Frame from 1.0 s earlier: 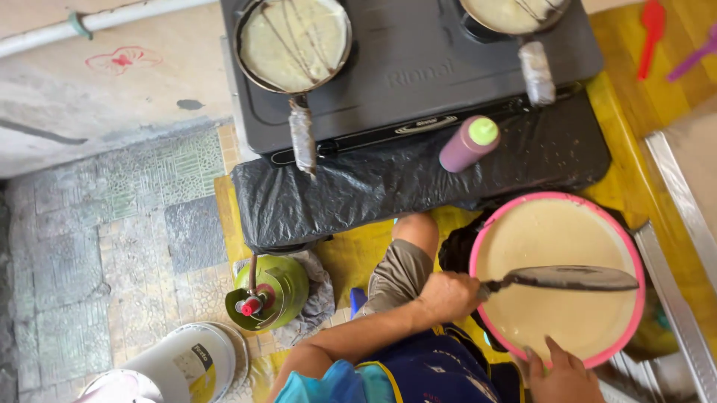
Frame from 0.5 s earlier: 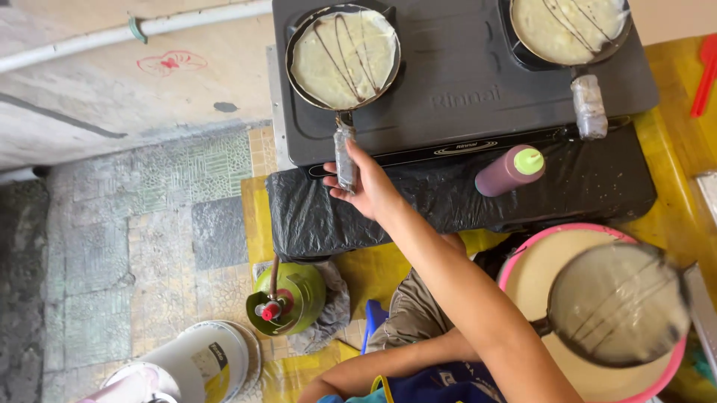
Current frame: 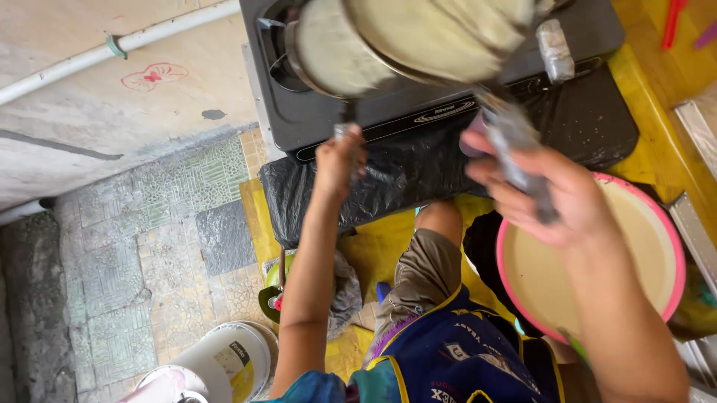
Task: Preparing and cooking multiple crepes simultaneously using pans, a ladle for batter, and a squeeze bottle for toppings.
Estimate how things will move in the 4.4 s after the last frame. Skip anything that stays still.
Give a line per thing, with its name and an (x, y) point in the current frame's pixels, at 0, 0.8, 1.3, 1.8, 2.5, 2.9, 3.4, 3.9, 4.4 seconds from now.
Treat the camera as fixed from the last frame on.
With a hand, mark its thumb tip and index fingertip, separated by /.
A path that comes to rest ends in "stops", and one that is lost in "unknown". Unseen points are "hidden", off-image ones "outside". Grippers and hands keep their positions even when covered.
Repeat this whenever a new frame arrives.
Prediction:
frying pan with wrapped handle: (334, 47) (311, 51) stops
frying pan with wrapped handle: (443, 31) outside outside (614, 114) (427, 158) (593, 288) (599, 269) (447, 117) (573, 211)
squeeze bottle with green cap: (473, 137) (473, 137) (473, 137) (473, 137) (561, 150) (657, 313) (672, 397) (541, 139) (520, 132)
crepe with chocolate stripes: (443, 27) outside outside stops
right hand: (513, 156)/(467, 140) outside outside (630, 276)/(604, 268) (540, 147)/(581, 129) (619, 324)/(665, 301) (630, 364)/(660, 343) (521, 145)/(557, 123) outside

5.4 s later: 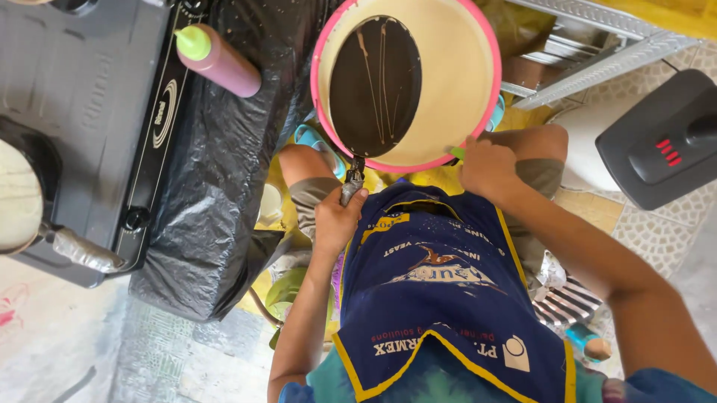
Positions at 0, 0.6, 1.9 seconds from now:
frying pan with wrapped handle: (375, 86) (361, 86) (345, 47)
ladle with green handle: (457, 153) (521, 79) (419, 82)
left hand: (363, 191)/(355, 210) (335, 179)/(317, 192) (365, 151)/(376, 168)
right hand: (459, 159)/(474, 145) (578, 97)/(574, 79) (514, 124)/(491, 91)

